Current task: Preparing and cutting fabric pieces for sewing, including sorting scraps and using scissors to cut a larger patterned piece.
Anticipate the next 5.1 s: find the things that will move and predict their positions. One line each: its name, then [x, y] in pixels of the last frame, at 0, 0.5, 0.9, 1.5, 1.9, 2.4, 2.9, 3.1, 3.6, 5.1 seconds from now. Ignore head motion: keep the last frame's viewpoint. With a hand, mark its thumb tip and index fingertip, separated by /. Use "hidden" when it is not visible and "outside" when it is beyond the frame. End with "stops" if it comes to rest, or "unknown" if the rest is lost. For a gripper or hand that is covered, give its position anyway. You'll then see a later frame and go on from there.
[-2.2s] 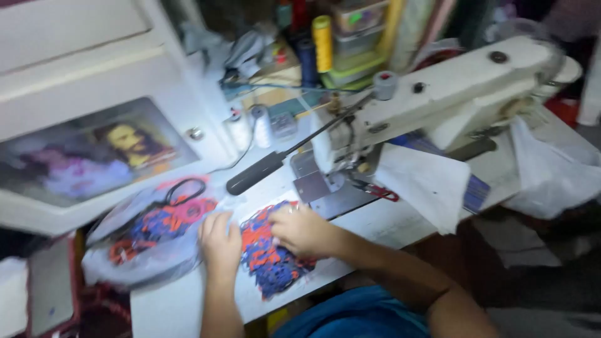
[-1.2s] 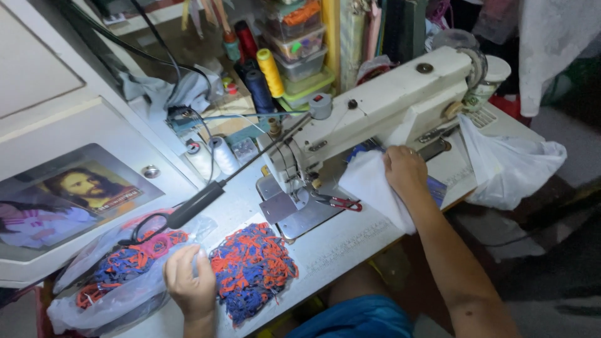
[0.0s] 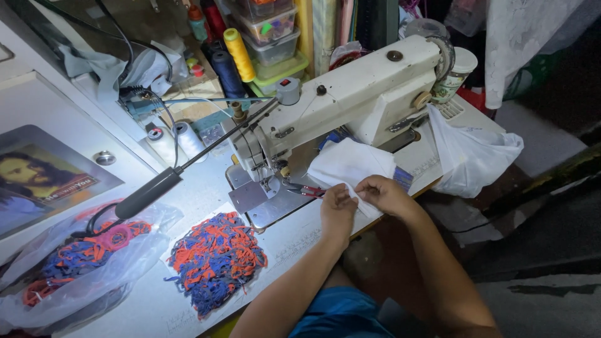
white fabric square: [355, 167] [354, 168] [349, 174] [345, 165] [348, 177] [331, 180] [358, 156] [371, 169] [335, 216] [260, 220]
stack of white fabric pieces: [349, 167] [349, 167] [349, 167] [349, 167] [349, 167] [349, 167] [338, 164] [331, 153] [344, 167] [344, 167]
left hand: [355, 201]/[342, 187] [349, 200]/[342, 189] [358, 204]/[357, 192] [366, 185]/[352, 181] [338, 180]/[339, 191] [328, 181]/[323, 194] [358, 192]/[353, 174] [366, 174]/[359, 158] [322, 237]/[319, 203] [156, 279]/[162, 272]
right hand: [360, 193]/[357, 191] [363, 185]/[361, 189] [368, 167]/[368, 175] [355, 168]/[360, 173] [353, 175]/[349, 178] [334, 190]/[335, 191] [380, 142]/[377, 149] [422, 159]/[413, 163] [361, 195]/[359, 198] [298, 198]/[300, 194]

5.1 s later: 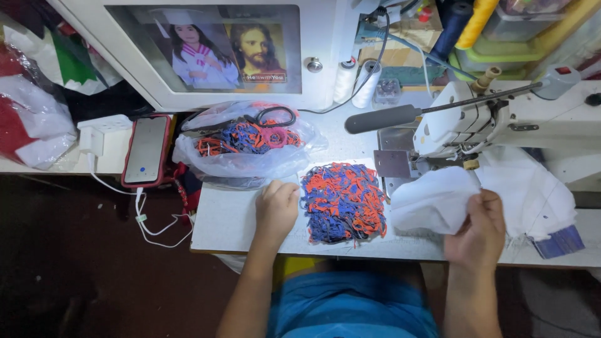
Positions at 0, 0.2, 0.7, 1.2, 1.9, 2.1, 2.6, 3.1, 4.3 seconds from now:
white fabric square: [434, 200] [457, 208] [428, 193] [352, 207] [345, 205] [345, 205] [343, 203] [347, 202] [544, 194]
left hand: [293, 192]/[297, 190] [293, 201]/[299, 192] [311, 202]/[308, 203] [320, 196]/[315, 179] [302, 211]/[310, 177] [304, 212]/[317, 198] [298, 210]/[303, 172] [354, 211]/[348, 181] [516, 183]/[536, 180]
right hand: [473, 199]/[479, 197] [497, 203]/[503, 206] [451, 194]/[451, 193] [381, 190]/[380, 181] [382, 187]/[381, 170] [376, 192]/[376, 179] [378, 205]/[373, 180] [381, 207]/[376, 180] [582, 211]/[579, 199]

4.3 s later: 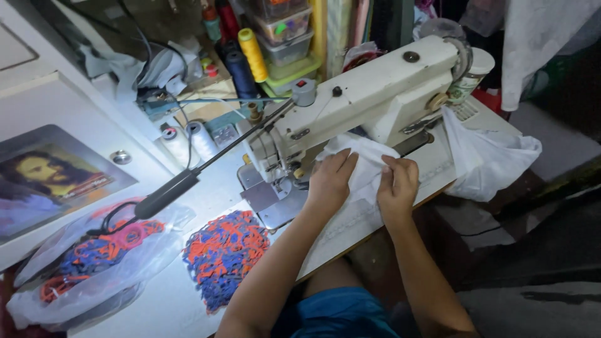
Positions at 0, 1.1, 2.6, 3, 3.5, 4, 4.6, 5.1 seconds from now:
white fabric square: [364, 164] [374, 160] [347, 146] [351, 147] [356, 151] [359, 166] stops
stack of white fabric pieces: [357, 169] [370, 163] [344, 150] [347, 151] [355, 155] [359, 170] stops
blue patterned fabric square: hidden [401, 185] [383, 167] [397, 153] [461, 149] [354, 288] [233, 256] [232, 260]
left hand: [345, 166]/[355, 156] [365, 179]/[373, 159] [338, 167]/[337, 145] [358, 169]/[348, 145] [390, 195]/[393, 168] [331, 313]/[344, 254] [194, 241]/[193, 227] [193, 228]/[191, 215]
right hand: [391, 164]/[384, 157] [402, 191]/[399, 185] [413, 164]/[403, 161] [438, 126]/[431, 124] [589, 154]/[578, 140] [470, 287]/[443, 276] [292, 256]/[282, 244] [279, 275]/[279, 259]

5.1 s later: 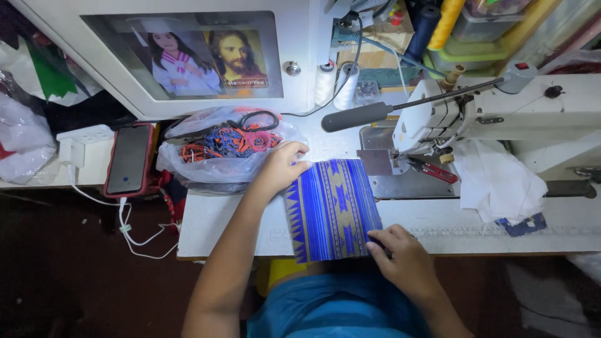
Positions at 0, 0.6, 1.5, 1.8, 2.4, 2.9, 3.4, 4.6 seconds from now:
blue patterned fabric square: [332, 209] [331, 203] [327, 189] [325, 193] [265, 229] [223, 313] [284, 238] [283, 240]
square pad of red and blue scraps: [338, 198] [338, 198] [338, 198] [338, 198] [338, 198] [329, 158] [321, 147] [321, 147]
large scissors with pink and black handles: [242, 130] [242, 130] [242, 130] [242, 130] [242, 130] [242, 130] [241, 123] [268, 99]
clear plastic bag of fabric scraps: [228, 150] [228, 150] [228, 150] [228, 150] [228, 150] [228, 150] [228, 150] [211, 157]
left hand: [308, 164]/[309, 152] [348, 242]/[348, 206] [318, 207]/[319, 186] [328, 269]/[317, 211] [246, 252]/[232, 241] [204, 290]/[224, 279] [265, 204]/[261, 195] [263, 158]/[232, 136]
right hand: [369, 245]/[370, 231] [357, 227]/[360, 200] [366, 217]/[378, 213] [364, 216]/[377, 220] [310, 177]/[300, 182] [292, 171]/[301, 156] [265, 135]/[259, 126] [292, 144]/[301, 136]

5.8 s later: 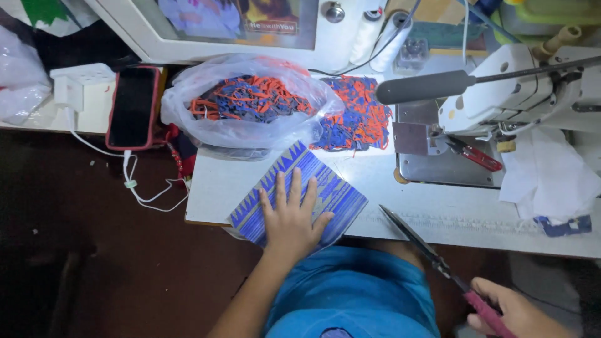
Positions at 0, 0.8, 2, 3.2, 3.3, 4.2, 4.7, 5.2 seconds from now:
large scissors with pink and black handles: [441, 267] [411, 247] [409, 247] [389, 235] [388, 235] [374, 227] [357, 220] [358, 218]
left hand: [332, 213]/[313, 178] [334, 215]/[316, 180] [334, 216]/[321, 183] [335, 221]/[323, 187] [335, 222]/[323, 187] [335, 224]/[323, 189] [336, 228]/[326, 192] [336, 230]/[326, 192]
right hand: [456, 315]/[458, 312] [427, 290]/[446, 283] [424, 288]/[446, 288] [402, 279]/[425, 279] [403, 278]/[429, 277] [384, 266]/[404, 269] [370, 254]/[371, 245] [369, 254]/[388, 257]

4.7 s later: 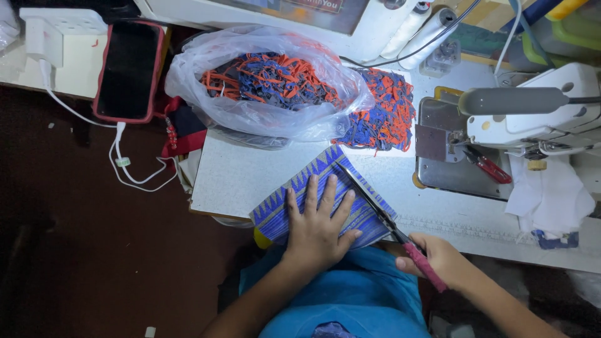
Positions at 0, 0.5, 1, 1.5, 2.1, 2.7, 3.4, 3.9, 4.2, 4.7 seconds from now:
square pad of red and blue scraps: [378, 111] [378, 111] [378, 111] [378, 111] [378, 111] [378, 111] [378, 111] [371, 112] [380, 147] [389, 168]
large scissors with pink and black handles: [389, 225] [387, 223] [380, 210] [385, 210] [469, 192] [534, 204] [552, 207] stops
narrow blue patterned fabric strip: hidden hidden hidden [363, 178] [387, 208] [333, 148] [262, 69] hidden hidden hidden
left hand: [360, 231]/[352, 192] [360, 232]/[352, 192] [362, 233]/[355, 194] [360, 235]/[355, 197] [389, 205]/[369, 185] [267, 76]/[283, 77] [326, 102]/[324, 102] [216, 56]/[209, 53] [234, 61]/[204, 34] [284, 80]/[281, 58]
right hand: [395, 260]/[387, 248] [389, 259]/[406, 262] [383, 246]/[373, 235] [381, 244]/[380, 240] [448, 222]/[479, 230] [498, 224]/[526, 222] [458, 190]/[459, 176] [350, 129]/[354, 97] [354, 171]/[361, 138] [351, 188]/[369, 171]

